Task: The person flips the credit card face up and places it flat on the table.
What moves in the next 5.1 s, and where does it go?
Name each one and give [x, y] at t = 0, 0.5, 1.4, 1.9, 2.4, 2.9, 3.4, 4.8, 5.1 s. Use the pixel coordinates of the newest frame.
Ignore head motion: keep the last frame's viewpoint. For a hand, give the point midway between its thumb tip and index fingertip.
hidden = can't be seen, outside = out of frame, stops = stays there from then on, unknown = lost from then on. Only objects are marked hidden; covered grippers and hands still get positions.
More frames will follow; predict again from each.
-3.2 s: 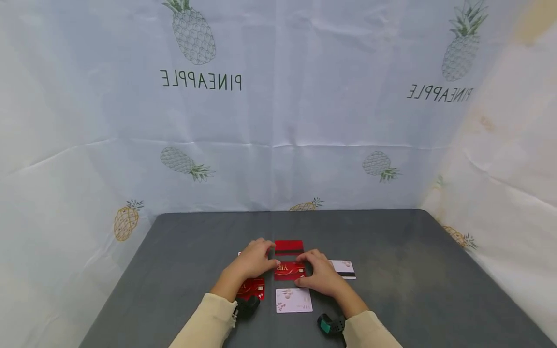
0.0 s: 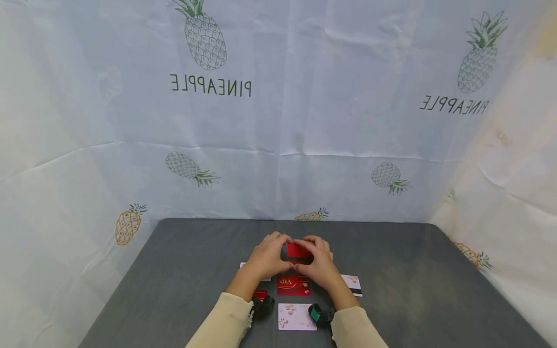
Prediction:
left hand: [293, 257] [293, 256] [291, 261] [289, 261] [284, 257] [283, 263] [283, 263] [325, 290] [326, 296]
right hand: [293, 256] [295, 255] [297, 253] [298, 250] [299, 252] [297, 260] [298, 261] [354, 285] [349, 287]

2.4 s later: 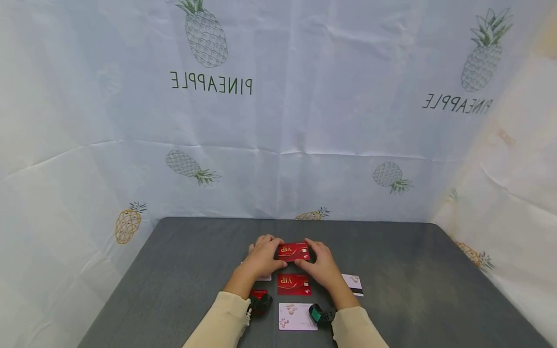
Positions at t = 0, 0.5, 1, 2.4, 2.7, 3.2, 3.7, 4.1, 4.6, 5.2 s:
pale pink card with magnetic stripe: [352, 285] [352, 285] [352, 285] [346, 285] [344, 287] stops
left hand: [285, 257] [283, 263] [284, 263] [326, 290] [327, 296] [328, 301] [329, 301] [328, 301] stops
right hand: [300, 252] [298, 259] [299, 261] [355, 285] [350, 287] [353, 292] stops

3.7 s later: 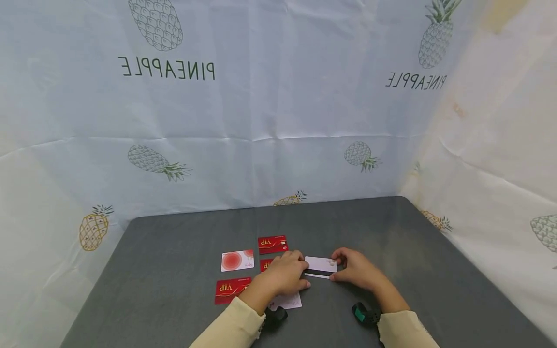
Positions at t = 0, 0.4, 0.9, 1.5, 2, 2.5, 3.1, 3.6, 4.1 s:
pale pink card with magnetic stripe: [320, 268] [320, 268] [320, 268] [321, 268] [320, 268] [321, 267] [321, 263] [326, 258] [320, 263]
left hand: [310, 282] [309, 281] [310, 275] [310, 277] [310, 278] [313, 276] stops
right hand: [332, 271] [329, 272] [330, 271] [329, 271] [329, 271] [322, 270] [316, 269] [322, 260] [323, 262]

